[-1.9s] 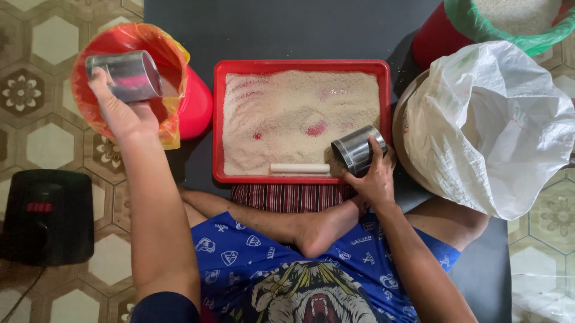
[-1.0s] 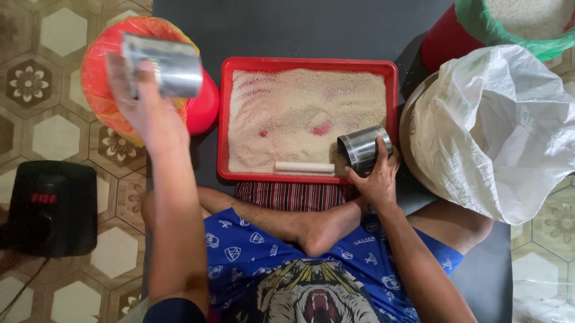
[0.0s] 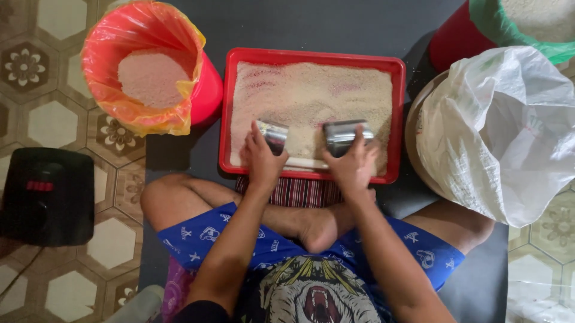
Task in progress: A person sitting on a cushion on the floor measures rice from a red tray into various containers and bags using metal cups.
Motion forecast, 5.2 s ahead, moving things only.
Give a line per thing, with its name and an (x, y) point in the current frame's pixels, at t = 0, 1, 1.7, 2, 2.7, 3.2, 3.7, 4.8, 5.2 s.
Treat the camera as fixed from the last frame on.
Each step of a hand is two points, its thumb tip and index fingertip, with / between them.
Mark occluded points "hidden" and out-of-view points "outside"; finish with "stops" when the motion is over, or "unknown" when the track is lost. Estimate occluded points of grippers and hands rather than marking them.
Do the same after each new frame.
small shiny metal cup: (271, 137) (258, 140) (255, 144) (271, 141) (297, 100) (327, 111) stops
large dark steel cup: (348, 137) (335, 93) (354, 117) (340, 132) (365, 117) (383, 91) (366, 85) (374, 144) (371, 153)
white leveling stick: (304, 163) (304, 163) (304, 163) (304, 163) (304, 163) (304, 163) (304, 163) (318, 170) (316, 128)
left hand: (285, 153)/(253, 122) (275, 150)/(235, 128) (269, 152)/(228, 128) (285, 153)/(248, 126) (297, 115)/(300, 98) (347, 149)/(353, 135) (361, 267)/(395, 269) (309, 175)/(309, 163) (299, 140)/(304, 124)
right hand: (324, 155)/(361, 127) (316, 115)/(344, 80) (343, 132)/(382, 106) (319, 152)/(352, 124) (371, 124)/(377, 123) (369, 110)/(419, 77) (347, 112)/(381, 69) (357, 172)/(389, 135) (353, 179)/(384, 144)

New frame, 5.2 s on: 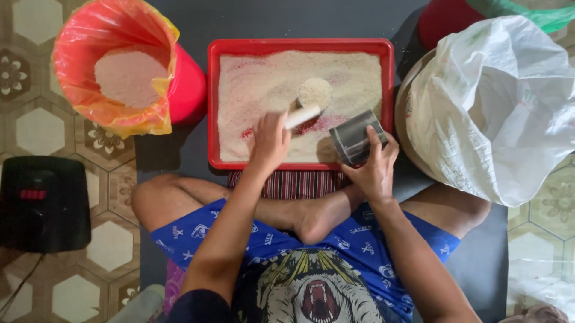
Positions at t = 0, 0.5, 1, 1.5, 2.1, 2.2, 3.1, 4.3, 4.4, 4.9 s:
small shiny metal cup: (314, 95) (314, 95) (314, 95) (308, 97) (136, 25) (117, 27) (140, 39) (277, 136) (274, 137) (264, 135)
large dark steel cup: (358, 138) (360, 136) (359, 135) (360, 136) (359, 134) (359, 134) (361, 123) (369, 65) (369, 71) (309, 111)
white leveling stick: (300, 117) (326, 85) (301, 151) stops
left hand: (284, 130)/(289, 113) (302, 92)/(317, 80) (300, 151)/(302, 124) (323, 111)/(294, 77) (109, 16)/(74, 20) (77, 19)/(91, 16) (115, 32)/(85, 30) (260, 114)/(260, 124) (255, 114)/(256, 121) (240, 117)/(248, 123)
right hand: (342, 167)/(370, 128) (339, 161)/(373, 123) (339, 158)/(373, 121) (341, 158)/(376, 122) (342, 156)/(373, 120) (341, 156)/(373, 120) (337, 136)/(380, 110) (356, 99)/(356, 56) (350, 104)/(361, 61) (293, 137)/(317, 97)

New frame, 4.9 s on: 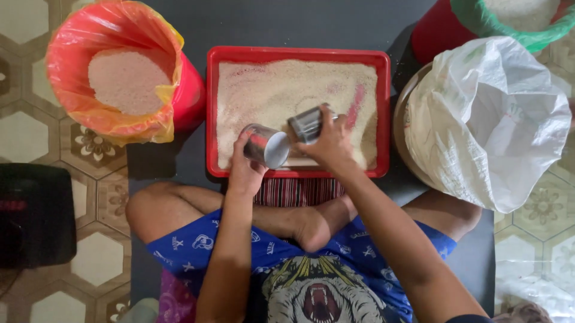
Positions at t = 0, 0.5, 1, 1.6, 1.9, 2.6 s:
small shiny metal cup: (266, 146) (267, 151) (267, 152) (273, 149) (279, 147) (333, 133)
large dark steel cup: (313, 124) (360, 77) (315, 110) (358, 86) (358, 93) (362, 95)
left hand: (246, 130)/(252, 135) (242, 138)/(253, 141) (245, 136)/(254, 139) (249, 135)/(257, 136) (264, 134)/(265, 132) (339, 159)/(308, 116)
right hand: (297, 149)/(320, 110) (350, 112)/(354, 73) (300, 136)/(327, 94) (340, 102)/(388, 76) (375, 84)/(375, 97) (345, 119)/(342, 121)

